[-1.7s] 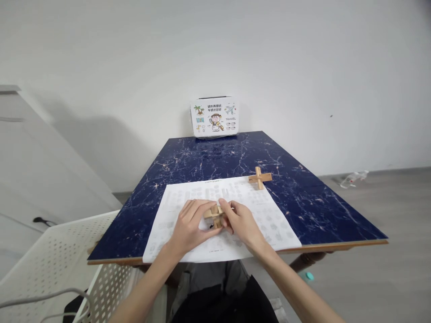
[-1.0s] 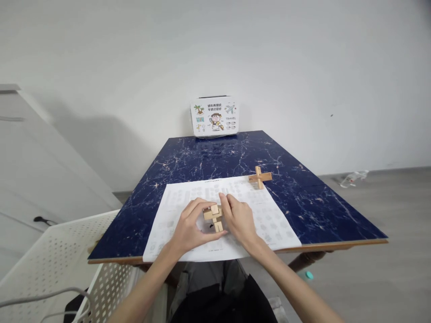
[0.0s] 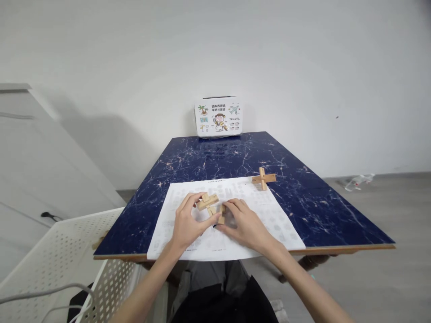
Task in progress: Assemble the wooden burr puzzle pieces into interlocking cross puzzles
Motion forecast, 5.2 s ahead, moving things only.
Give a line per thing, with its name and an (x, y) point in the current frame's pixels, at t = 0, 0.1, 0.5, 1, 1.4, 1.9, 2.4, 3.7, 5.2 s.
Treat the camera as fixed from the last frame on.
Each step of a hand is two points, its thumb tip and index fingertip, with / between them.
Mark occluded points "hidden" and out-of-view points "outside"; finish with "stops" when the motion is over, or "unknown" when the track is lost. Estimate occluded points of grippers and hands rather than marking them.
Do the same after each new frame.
light wooden burr puzzle: (208, 204) (208, 204) (208, 206) (207, 206) (210, 208) (210, 211) (210, 212) (213, 216) (212, 212)
notched wooden puzzle bar: (222, 214) (223, 215) (235, 208) (222, 206) (223, 213) (219, 218) (219, 219) (223, 221) (241, 219)
left hand: (218, 213)/(208, 196) (217, 213)/(207, 196) (219, 217)/(208, 198) (218, 216)/(208, 197) (220, 220)/(210, 198) (221, 225)/(211, 200) (219, 230)/(211, 202) (223, 231)/(214, 206) (223, 228)/(214, 204)
right hand: (220, 227)/(220, 208) (221, 226)/(222, 209) (237, 199)/(230, 211) (230, 205)/(230, 213) (224, 205)/(223, 223) (222, 212)/(207, 208) (220, 220)/(216, 211) (224, 217)/(220, 212) (237, 203)/(229, 210)

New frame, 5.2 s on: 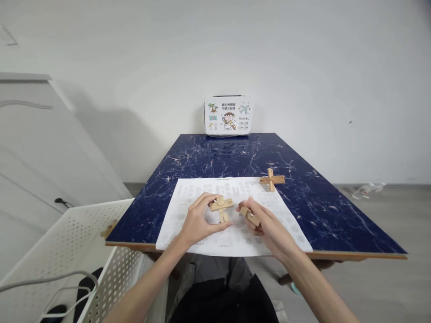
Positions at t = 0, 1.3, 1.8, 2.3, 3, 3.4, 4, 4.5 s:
light wooden burr puzzle: (222, 207) (227, 215) (225, 215) (230, 212) (278, 195) stops
left hand: (232, 223)/(223, 199) (234, 228)/(230, 206) (235, 234)/(227, 203) (235, 230)/(228, 195) (203, 209)/(203, 200) (184, 212)/(180, 199) stops
right hand: (247, 200)/(237, 207) (224, 217)/(226, 208) (234, 213)/(230, 217) (242, 204)/(245, 223) (268, 205)/(275, 223) (263, 208)/(269, 224) (266, 207)/(270, 221) (267, 209)/(271, 223)

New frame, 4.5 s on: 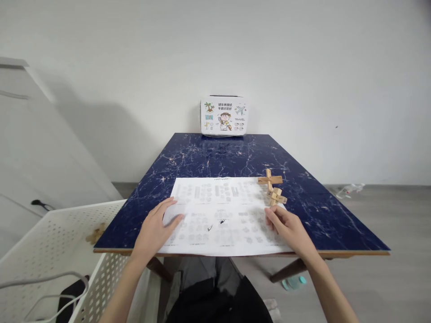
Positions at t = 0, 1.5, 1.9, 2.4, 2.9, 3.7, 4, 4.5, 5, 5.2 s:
flat wooden cross puzzle: (269, 179) (269, 179) (269, 179) (269, 179) (269, 179) (269, 179) (269, 178) (225, 203) (222, 217) (223, 218)
left hand: (180, 214)/(176, 202) (175, 211)/(175, 205) (174, 210)/(173, 205) (169, 208)/(169, 203) (166, 208)/(167, 203) (171, 209)/(170, 203) (171, 209)/(169, 202) (194, 220)/(188, 196) (227, 240)/(224, 199) (229, 239)/(226, 201)
right hand: (266, 211)/(269, 225) (268, 209)/(270, 223) (268, 209)/(270, 222) (268, 210)/(270, 223) (269, 210)/(270, 222) (274, 194)/(276, 207) (277, 177)/(278, 177) (234, 198)/(235, 204) (231, 211)/(232, 217) (232, 208)/(235, 217)

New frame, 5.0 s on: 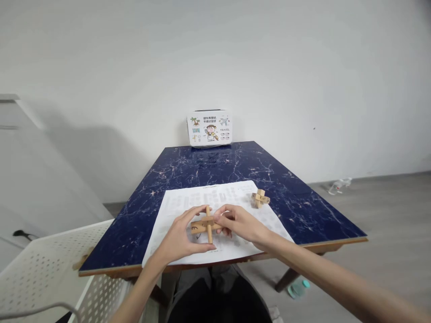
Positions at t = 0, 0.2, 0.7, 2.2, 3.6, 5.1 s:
light wooden burr puzzle: (260, 199) (260, 199) (260, 199) (260, 199) (260, 199) (217, 223)
flat wooden cross puzzle: (207, 224) (208, 225) (201, 224) (209, 220) (183, 210) (167, 204)
left hand: (213, 247)/(208, 207) (215, 246)/(210, 208) (210, 244)/(203, 206) (195, 224)/(189, 194) (187, 224)/(179, 203) (223, 244)/(217, 207)
right hand: (211, 217)/(216, 223) (213, 214)/(220, 222) (210, 218)/(213, 222) (221, 215)/(222, 219) (205, 215)/(206, 212) (227, 224)/(224, 222)

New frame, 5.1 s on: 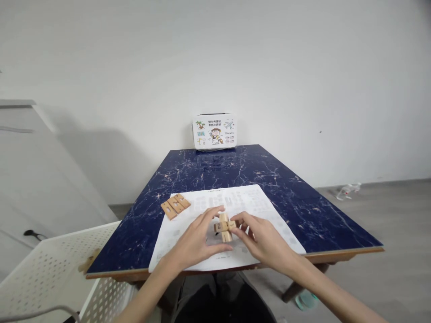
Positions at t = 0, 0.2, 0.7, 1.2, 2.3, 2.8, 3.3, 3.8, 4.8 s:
light wooden burr puzzle: (225, 227) (222, 229) (218, 234) (216, 242) (205, 223) (212, 227) (213, 234) (214, 245) (245, 222)
left hand: (231, 249)/(224, 211) (228, 247)/(225, 215) (225, 253)/(225, 226) (211, 256)/(225, 240) (211, 242)/(206, 217) (217, 245)/(214, 219) (217, 252)/(217, 228) (218, 266)/(218, 238) (244, 239)/(237, 217)
right hand: (235, 228)/(232, 226) (232, 230)/(228, 228) (230, 234)/(223, 234) (228, 242)/(218, 233) (238, 233)/(235, 213) (220, 229)/(217, 226) (226, 235)/(219, 231) (232, 240)/(217, 242) (247, 211)/(254, 216)

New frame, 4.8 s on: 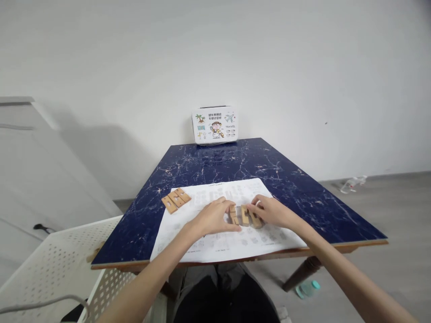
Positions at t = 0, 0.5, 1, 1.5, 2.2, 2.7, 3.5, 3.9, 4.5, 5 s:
light wooden burr puzzle: (244, 216) (245, 214) (173, 217) (164, 212) stops
left hand: (243, 233)/(236, 211) (256, 228)/(246, 213) (187, 222)/(176, 210) (174, 216)/(161, 212) (151, 218)/(147, 217) (149, 218)/(145, 222) stops
right hand: (246, 205)/(253, 210) (253, 206)/(256, 209) (252, 210)/(255, 215) stops

